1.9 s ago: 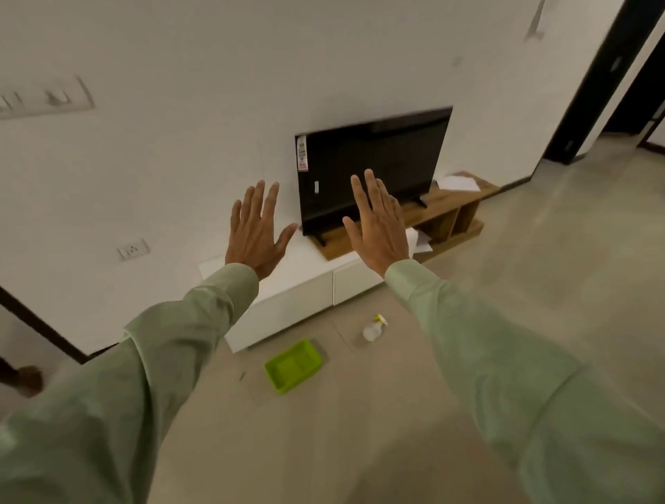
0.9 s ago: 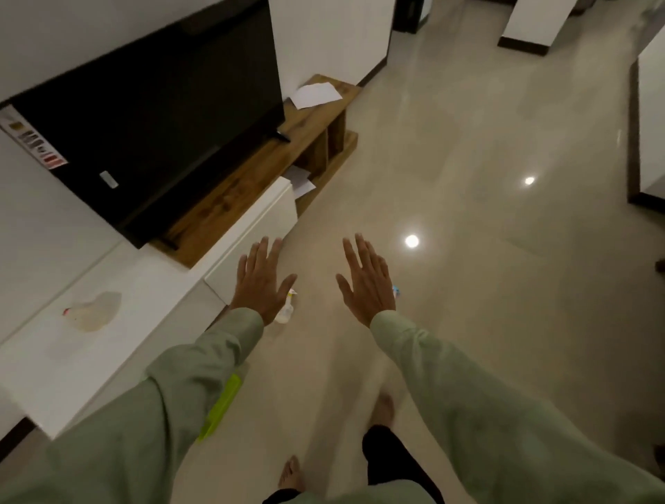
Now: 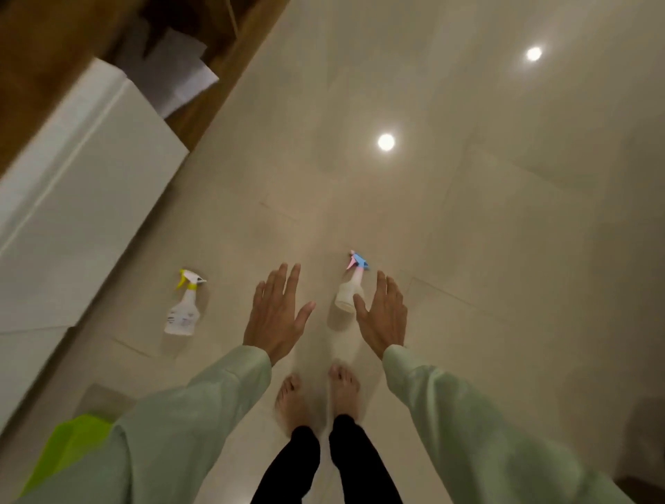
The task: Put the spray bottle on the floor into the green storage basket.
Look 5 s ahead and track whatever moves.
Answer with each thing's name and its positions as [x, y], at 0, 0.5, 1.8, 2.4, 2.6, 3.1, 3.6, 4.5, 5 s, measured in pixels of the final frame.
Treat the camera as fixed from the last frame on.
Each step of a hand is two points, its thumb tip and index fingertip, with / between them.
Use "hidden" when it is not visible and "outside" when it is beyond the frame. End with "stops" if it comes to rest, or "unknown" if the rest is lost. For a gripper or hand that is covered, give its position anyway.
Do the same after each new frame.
spray bottle with blue and pink trigger: [351, 288] [350, 286] outside [46, 466] [57, 457] [64, 457] stops
spray bottle with yellow trigger: [184, 310] [184, 310] [184, 310] [184, 310] [184, 310] [184, 310] [184, 310] [166, 325] [23, 468]
left hand: [310, 301]/[295, 264] [313, 291]/[300, 272] outside outside outside outside [45, 426]/[19, 418] [110, 370]/[86, 364] outside
right hand: [357, 295]/[382, 273] [343, 279]/[354, 281] outside [37, 480]/[37, 464] [49, 472]/[48, 458] [58, 476]/[46, 451] [94, 385]/[95, 352] [150, 323]/[151, 319] outside/[1, 451]

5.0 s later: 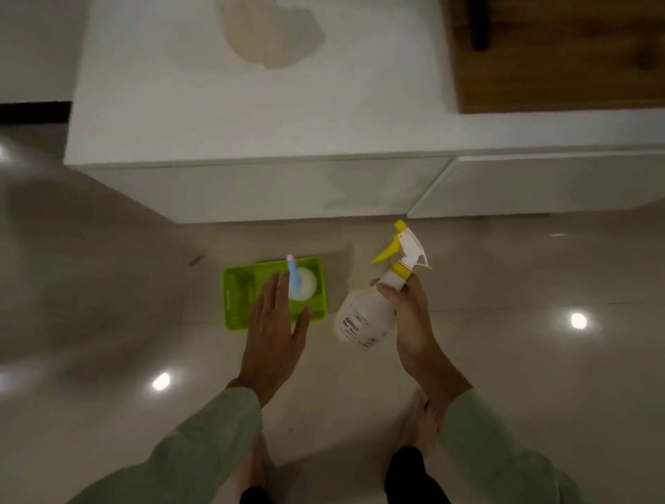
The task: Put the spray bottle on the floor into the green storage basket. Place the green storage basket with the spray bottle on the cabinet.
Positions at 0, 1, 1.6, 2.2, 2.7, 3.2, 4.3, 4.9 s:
spray bottle with yellow trigger: [374, 306] [235, 287] [242, 289] stops
spray bottle with white trigger and red collar: [249, 26] [249, 26] [249, 26] [249, 26] [252, 26] [243, 50] [256, 297] [267, 304]
left hand: [307, 309]/[285, 273] [195, 294]/[180, 268] [183, 290]/[172, 260] [148, 68]/[124, 17] outside [145, 5]/outside [196, 293]/[190, 259] [213, 303]/[207, 271]
right hand: [378, 285]/[382, 277] [230, 293]/[234, 280] [219, 304]/[239, 273] [205, 60]/[241, 20] outside [201, 8]/[233, 3] [246, 302]/[253, 291] [267, 312]/[268, 302]

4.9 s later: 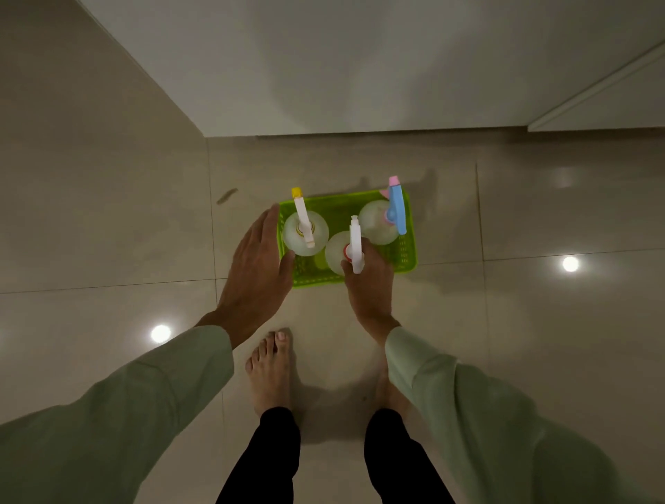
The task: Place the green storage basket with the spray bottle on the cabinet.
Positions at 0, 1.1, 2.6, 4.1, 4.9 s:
spray bottle with blue and pink trigger: [383, 218] [383, 216] [384, 209] [380, 216] outside
spray bottle with yellow trigger: [306, 230] [311, 221] [313, 220] [306, 227] outside
spray bottle with white trigger and red collar: [346, 251] [353, 248] [353, 248] [349, 253] outside
green plastic storage basket: [346, 237] [346, 237] [346, 237] [345, 240] outside
left hand: [289, 250]/[275, 203] [312, 217]/[299, 208] [320, 216]/[293, 207] [279, 260]/[279, 244] outside
right hand: [348, 262]/[349, 248] [389, 212]/[399, 208] [371, 238]/[391, 230] [414, 252]/[403, 237] outside

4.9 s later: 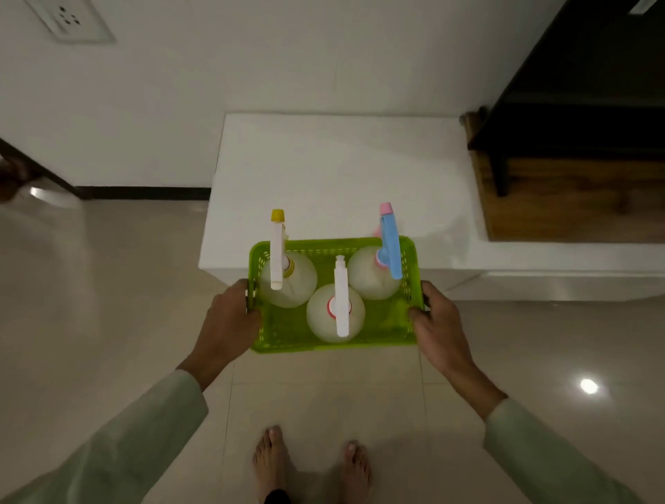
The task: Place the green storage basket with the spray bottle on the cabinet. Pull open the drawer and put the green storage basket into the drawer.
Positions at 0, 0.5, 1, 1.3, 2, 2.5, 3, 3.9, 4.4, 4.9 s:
spray bottle with blue and pink trigger: [378, 266] [361, 189] [359, 176] [359, 178] [359, 178] [359, 178] [359, 178] [359, 178] [359, 178] [357, 171]
spray bottle with yellow trigger: [286, 273] [282, 193] [284, 177] [281, 177] [281, 177] [281, 177] [281, 177] [281, 177] [281, 177] [283, 171]
spray bottle with white trigger and red collar: [337, 310] [325, 219] [321, 201] stops
green plastic storage basket: [336, 295] [326, 213] [322, 196] stops
white cabinet drawer: [234, 277] [234, 277] [282, 280] [303, 282] [335, 283] [347, 292] [343, 306] [344, 350] stops
left hand: [249, 310]/[260, 293] [256, 220]/[259, 213] [260, 196]/[257, 189] [254, 211]/[243, 206] [281, 296]/[292, 300] [286, 302]/[300, 305] [312, 321]/[311, 295] [294, 417]/[310, 388] [272, 272]/[263, 265] [263, 206]/[253, 196]
right hand: [415, 314]/[402, 299] [393, 229]/[381, 219] [381, 208]/[378, 199] [388, 221]/[396, 221] [379, 293]/[357, 295] [373, 304]/[357, 308] [352, 318]/[353, 292] [356, 410]/[354, 396] [372, 271]/[383, 262] [381, 206]/[377, 187]

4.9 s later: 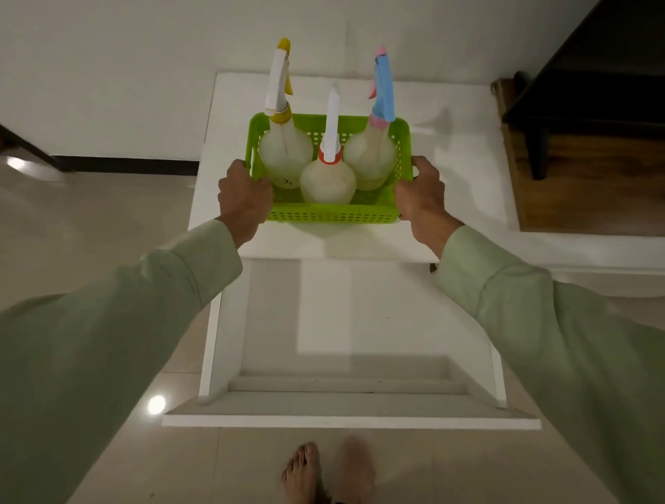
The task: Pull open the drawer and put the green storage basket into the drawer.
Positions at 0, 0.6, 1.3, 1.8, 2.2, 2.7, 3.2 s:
spray bottle with blue and pink trigger: [372, 143] [394, 245] [380, 314] [367, 323] [368, 325] [368, 325] [368, 278]
spray bottle with yellow trigger: [284, 140] [284, 242] [307, 312] [305, 320] [307, 323] [307, 323] [309, 275]
spray bottle with white trigger and red collar: [328, 174] [340, 292] [342, 348] [335, 351] [337, 352] [337, 352] [337, 302]
green plastic storage basket: [328, 168] [338, 273] [344, 333] [337, 339] [340, 342] [340, 342] [337, 297]
white cabinet drawer: [351, 353] [351, 353] [351, 353] [351, 353] [351, 353] [351, 352] [350, 316]
left hand: [259, 182]/[248, 170] [240, 302]/[245, 270] [273, 357]/[281, 339] [282, 354]/[284, 344] [285, 374]/[277, 351] [305, 425]/[315, 403] [311, 347]/[311, 281]
right hand: [401, 186]/[397, 163] [431, 314]/[423, 266] [411, 364]/[406, 327] [385, 344]/[393, 332] [389, 369]/[394, 350] [376, 417]/[367, 401] [384, 346]/[368, 288]

